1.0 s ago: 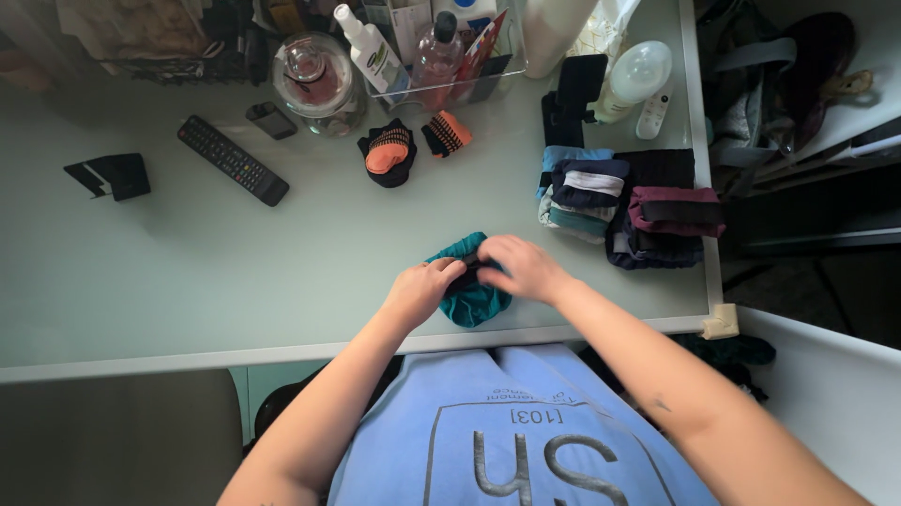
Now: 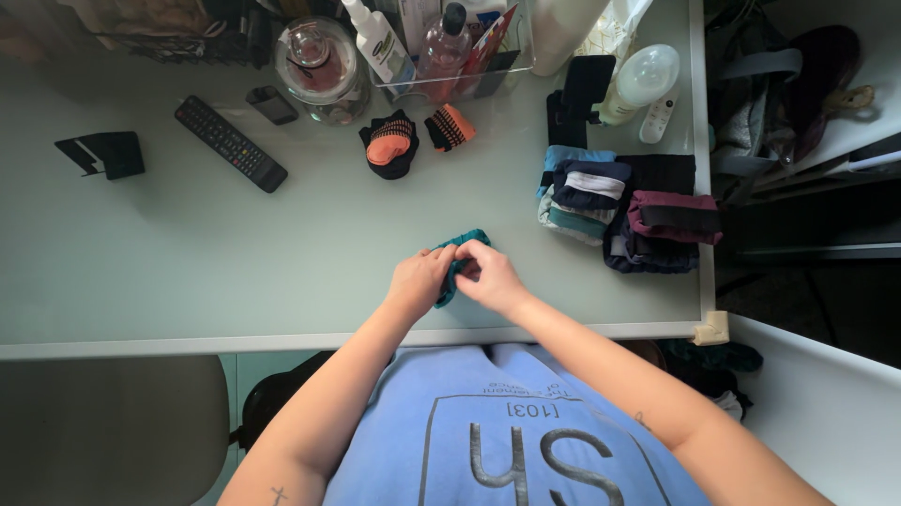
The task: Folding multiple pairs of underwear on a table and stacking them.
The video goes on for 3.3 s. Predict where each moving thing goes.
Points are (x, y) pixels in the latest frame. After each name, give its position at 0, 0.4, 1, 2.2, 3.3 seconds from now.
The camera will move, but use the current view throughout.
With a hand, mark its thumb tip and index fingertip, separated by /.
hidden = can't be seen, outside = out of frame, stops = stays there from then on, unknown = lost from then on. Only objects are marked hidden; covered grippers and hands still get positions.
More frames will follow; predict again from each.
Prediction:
teal underwear with black waistband: (456, 264) (453, 266) (450, 256) (459, 269) (633, 285)
left hand: (440, 273)/(450, 255) (440, 268)/(447, 240) (440, 266)/(434, 252) (443, 303)/(449, 256) (602, 319)/(624, 308)
right hand: (457, 273)/(458, 260) (465, 261)/(465, 238) (465, 251)/(466, 233) (477, 276)/(463, 230) (647, 282)/(670, 271)

